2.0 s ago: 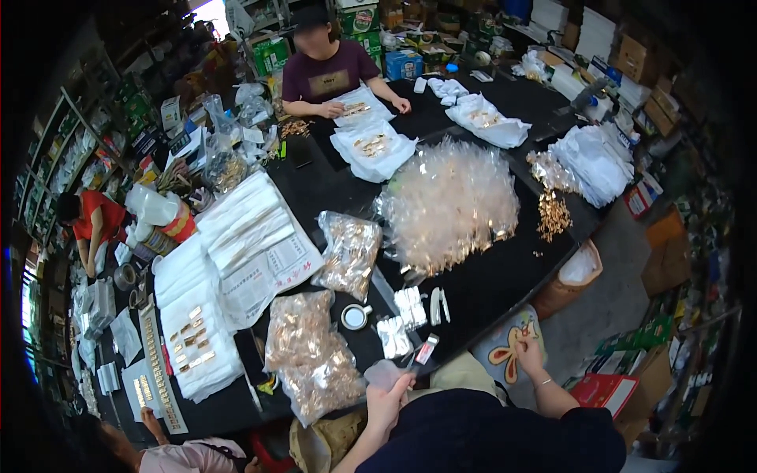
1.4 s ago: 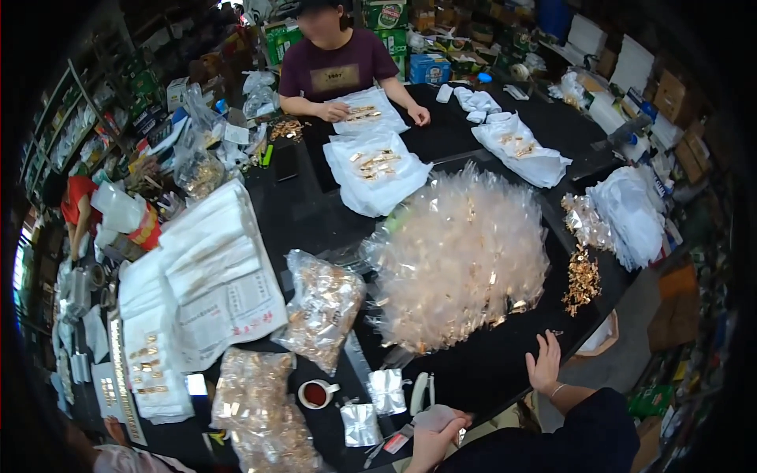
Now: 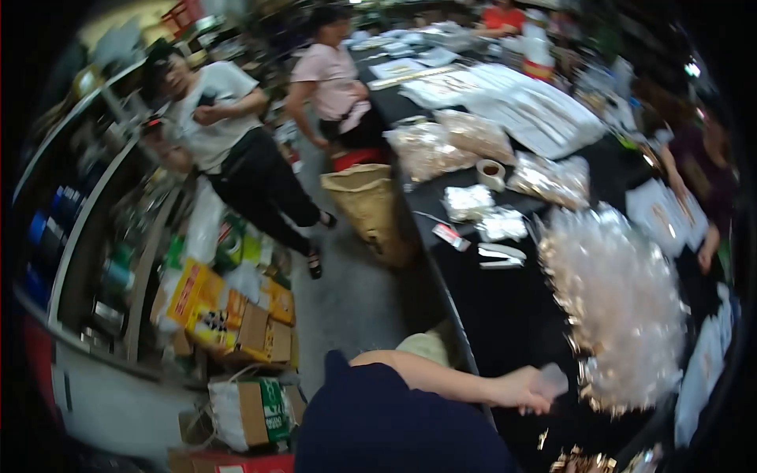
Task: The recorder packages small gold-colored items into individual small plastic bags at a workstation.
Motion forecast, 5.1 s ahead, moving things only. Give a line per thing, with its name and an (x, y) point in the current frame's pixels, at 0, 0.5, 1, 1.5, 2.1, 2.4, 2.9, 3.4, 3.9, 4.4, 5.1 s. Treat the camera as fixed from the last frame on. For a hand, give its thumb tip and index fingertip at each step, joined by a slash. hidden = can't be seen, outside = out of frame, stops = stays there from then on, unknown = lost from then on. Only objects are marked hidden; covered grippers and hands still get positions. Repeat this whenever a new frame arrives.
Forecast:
stack of small clear plastic bags: (550, 381) (550, 389) (526, 397) (526, 400) (524, 381) (533, 369) (532, 363) (535, 351) (531, 345) (510, 320) (521, 341)
gold metal clasp: hidden hidden (542, 438) (542, 438) (542, 417) (540, 411) (561, 402) (568, 372) (545, 359) (595, 375) hidden
small clear plastic bag: hidden hidden hidden hidden hidden hidden hidden (535, 379) (528, 371) (596, 375) hidden
left hand: (547, 408)/(547, 407) (545, 413)/(544, 410) (529, 416)/(530, 417) (529, 416)/(526, 418) (528, 405)/(529, 404) (536, 398)/(537, 392) (532, 392)/(532, 385) (539, 381)/(537, 375) (536, 365)/(539, 364) (517, 333)/(520, 339) (529, 365)/(526, 359)
right hand: (573, 455)/(595, 450) (579, 464)/(593, 463) (577, 466)/(584, 466) (579, 466)/(579, 466) (534, 411)/(541, 413) (534, 418)/(542, 418) (557, 413)/(562, 411) (569, 382)/(577, 380) (540, 370)/(546, 365) (590, 381)/(605, 375) (532, 440)/(547, 436)

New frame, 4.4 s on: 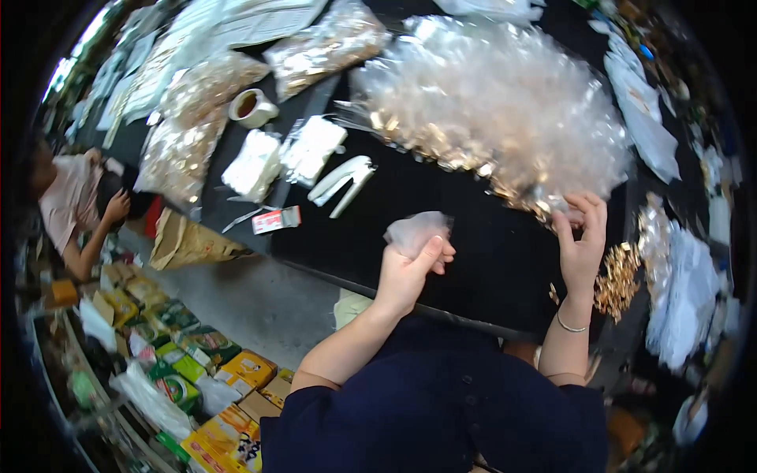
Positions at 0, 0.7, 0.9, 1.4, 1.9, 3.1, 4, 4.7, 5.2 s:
stack of small clear plastic bags: (418, 232) (450, 242) (444, 247) (459, 245) (447, 240) (458, 243) (498, 257) (475, 251) (492, 249)
gold metal clasp: (554, 293) (547, 283) (541, 272) (506, 261) (534, 248) (590, 224) hidden hidden hidden
gold metal clasp: hidden hidden hidden hidden hidden hidden (544, 265) (549, 232) (549, 232)
small clear plastic bag: hidden (477, 251) (475, 276) (483, 259) (489, 260) (569, 212) hidden hidden hidden
small clear plastic bag: hidden hidden hidden hidden hidden hidden (526, 269) (554, 225) (554, 225)
small clear plastic bag: hidden hidden hidden hidden hidden hidden hidden (488, 260) (503, 267)
left hand: (439, 239)/(446, 236) (482, 258)/(473, 253) (480, 262)/(473, 253) (489, 263)/(484, 252) (486, 255)/(477, 250) (481, 253)/(480, 248) (524, 279)/(517, 271) (502, 256)/(500, 255) (518, 275)/(512, 266)
right hand: (555, 215)/(568, 200) (542, 293)/(552, 280) (533, 289)/(543, 278) (494, 274)/(506, 262) (525, 260)/(532, 247) (576, 231)/(583, 224) (556, 271)/(563, 261) (587, 256)/(596, 249) (548, 270)/(558, 257)

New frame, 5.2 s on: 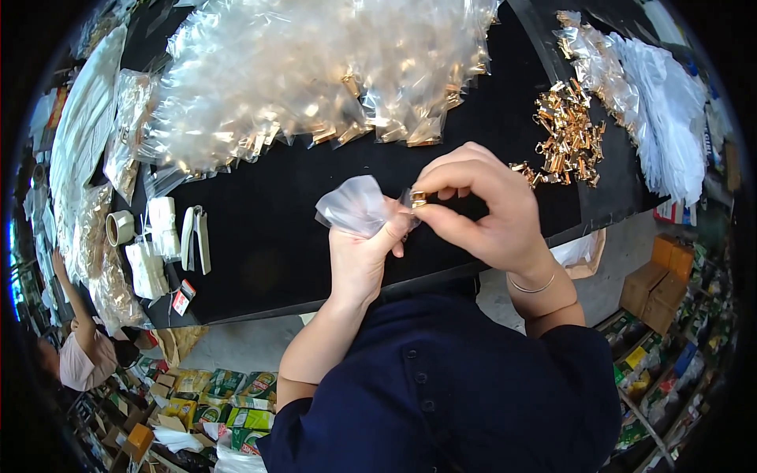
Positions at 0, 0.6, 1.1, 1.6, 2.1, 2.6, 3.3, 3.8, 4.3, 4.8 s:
stack of small clear plastic bags: (355, 206) (301, 213) (347, 221) (359, 207) (365, 202) (400, 116) (401, 162) (401, 166) (394, 170) (388, 166)
gold metal clasp: (418, 197) (377, 162) (372, 150) (372, 150) (372, 150) hidden hidden hidden hidden hidden
gold metal clasp: hidden (525, 168) (511, 164) (414, 208) (454, 137) (444, 126) (451, 113) stops
gold metal clasp: hidden hidden hidden hidden hidden hidden hidden (534, 186) (516, 173) (479, 178)
small clear plastic bag: (403, 205) (378, 149) (374, 142) (374, 142) (374, 142) hidden hidden hidden hidden hidden
small clear plastic bag: hidden hidden (415, 223) (407, 214) (455, 131) (443, 117) (452, 113) stops
left hand: (406, 218)/(397, 207) (327, 210)/(323, 191) (404, 220)/(394, 214) (408, 220)/(399, 203) (380, 197)/(397, 194) (412, 115)/(427, 123) (414, 167)/(428, 186) (416, 173)/(428, 187) (435, 191)/(429, 189) (432, 195)/(422, 183)
right hand: (424, 203)/(425, 181) (391, 150)/(385, 142) (521, 171)/(520, 159) (420, 225)/(416, 204) (454, 126)/(459, 118) (444, 134)/(448, 125) (501, 177)/(515, 168) (530, 271)/(537, 268) (512, 182)/(522, 170) (490, 186)/(498, 172)

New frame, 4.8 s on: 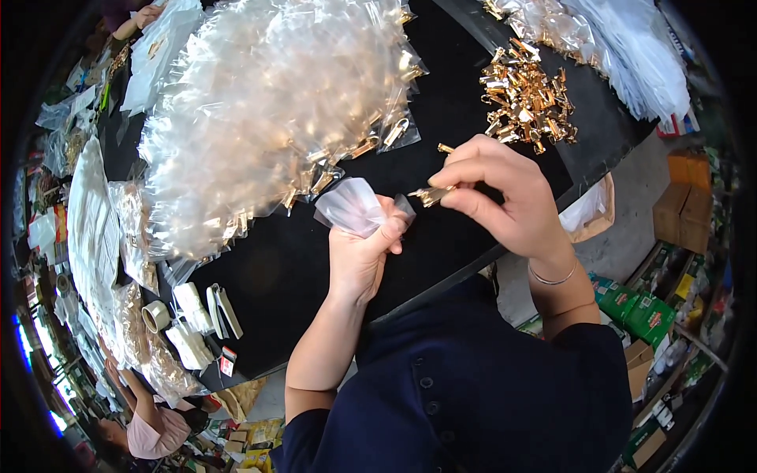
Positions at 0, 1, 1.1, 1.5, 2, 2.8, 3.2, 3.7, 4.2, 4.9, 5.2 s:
stack of small clear plastic bags: (354, 206) (351, 215) (358, 216) (344, 212) (332, 204) (314, 199) (339, 213) (346, 206) (357, 205) (335, 149) (351, 178)
gold metal clasp: (428, 195) (380, 215) (387, 215) (422, 202) (422, 202) (422, 202) (412, 183) (373, 212) hidden hidden hidden
gold metal clasp: (446, 148) (446, 148) (446, 148) (451, 158) (407, 176) (390, 135) hidden hidden hidden hidden hidden
small clear plastic bag: (402, 209) (380, 217) (388, 208) (391, 218) (381, 205) (384, 134) hidden hidden hidden hidden hidden
small clear plastic bag: hidden hidden hidden hidden hidden hidden (394, 207) (377, 207) (404, 119) hidden hidden
left hand: (402, 219)/(392, 209) (396, 222)/(388, 206) (403, 222)/(393, 206) (374, 214)/(372, 209) (375, 209)/(373, 201) (338, 194)/(344, 191) (382, 213)/(378, 208) (387, 216)/(383, 199) (366, 198)/(390, 195) (338, 143)/(367, 139) (361, 174)/(383, 172)
right hand: (446, 196)/(448, 180) (400, 211)/(395, 203) (406, 202)/(401, 193) (459, 163)/(460, 154) (409, 187)/(410, 170) (386, 140)/(388, 123) (426, 195)/(422, 179) (397, 225)/(386, 212) (399, 128)/(390, 82) (473, 43)/(484, 35) (494, 41)/(508, 34)

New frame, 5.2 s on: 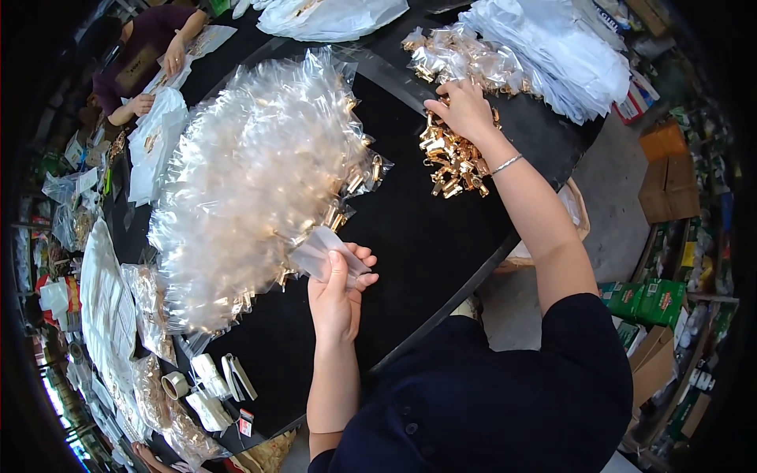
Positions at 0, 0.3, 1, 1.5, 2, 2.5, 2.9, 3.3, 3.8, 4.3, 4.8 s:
stack of small clear plastic bags: (325, 254) (335, 260) (339, 257) (341, 256) (339, 256) (330, 270) (327, 257) (335, 259) (333, 253) (325, 259) (339, 258)
gold metal clasp: hidden hidden hidden hidden hidden (384, 260) (361, 238) (344, 262) (344, 206) stops
gold metal clasp: hidden hidden hidden hidden hidden hidden hidden hidden (382, 233) (365, 220) (356, 260)
small clear plastic bag: hidden hidden hidden hidden (361, 244) (357, 255) (353, 249) (342, 258) (340, 199) stops
right hand: (430, 102)/(442, 91) (423, 85)/(432, 80) (419, 130)/(423, 128) (403, 164)/(412, 152) (403, 228)/(409, 217) (394, 258)/(397, 254) (381, 233)/(370, 223) (365, 264)/(355, 253) (366, 198)/(356, 184) (368, 224)/(365, 210) (363, 231)/(358, 224)

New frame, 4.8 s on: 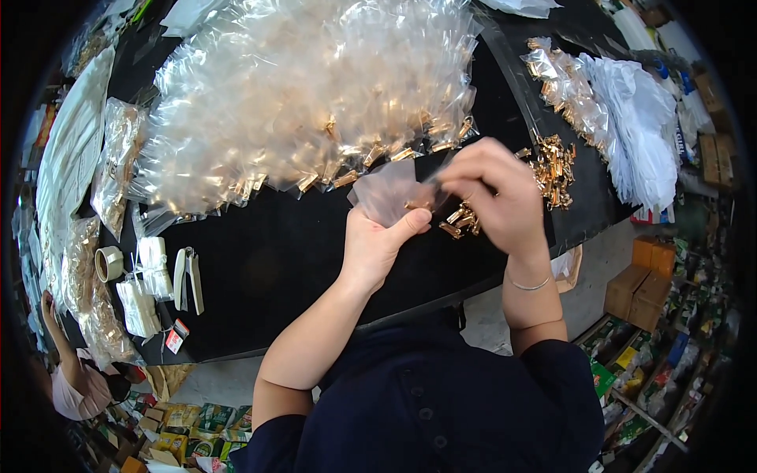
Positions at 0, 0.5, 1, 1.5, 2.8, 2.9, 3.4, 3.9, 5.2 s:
stack of small clear plastic bags: (388, 193) (369, 196) (380, 189) (355, 175) (379, 190) (340, 195) (356, 228) (377, 219) (382, 224)
gold metal clasp: (418, 206) (442, 152) hidden hidden hidden hidden hidden hidden hidden
gold metal clasp: hidden (471, 201) (437, 183) (417, 187) (420, 165) hidden hidden hidden hidden
gold metal clasp: hidden hidden hidden hidden (415, 202) (407, 203) (427, 167) (427, 167) hidden
gold metal clasp: hidden hidden hidden hidden (447, 230) (447, 230) (450, 219) (424, 223) hidden
gold metal clasp: hidden hidden hidden hidden hidden hidden hidden (479, 224) (432, 221)
small clear plastic bag: (426, 196) (444, 141) hidden hidden hidden hidden hidden hidden hidden
small clear plastic bag: hidden (421, 198) (420, 198) (425, 174) (422, 156) hidden hidden hidden hidden
small clear plastic bag: hidden hidden hidden hidden (415, 200) (415, 199) (427, 158) (427, 158) hidden
small clear plastic bag: hidden hidden hidden hidden hidden hidden (402, 220) (419, 223) hidden
left hand: (420, 200)/(416, 187) (412, 197)/(412, 197) (421, 204)/(413, 192) (391, 176)/(390, 169) (413, 208)/(411, 190) (383, 204)/(382, 189) (395, 222)/(396, 218) (420, 234)/(416, 215) (426, 239)/(413, 225)
right hand: (445, 181)/(449, 170) (477, 193)/(471, 183) (443, 190)/(448, 173) (451, 162)/(452, 156) (431, 202)/(434, 195) (431, 182)/(430, 173) (449, 224)/(444, 210) (439, 216)/(444, 209) (449, 220)/(448, 207)

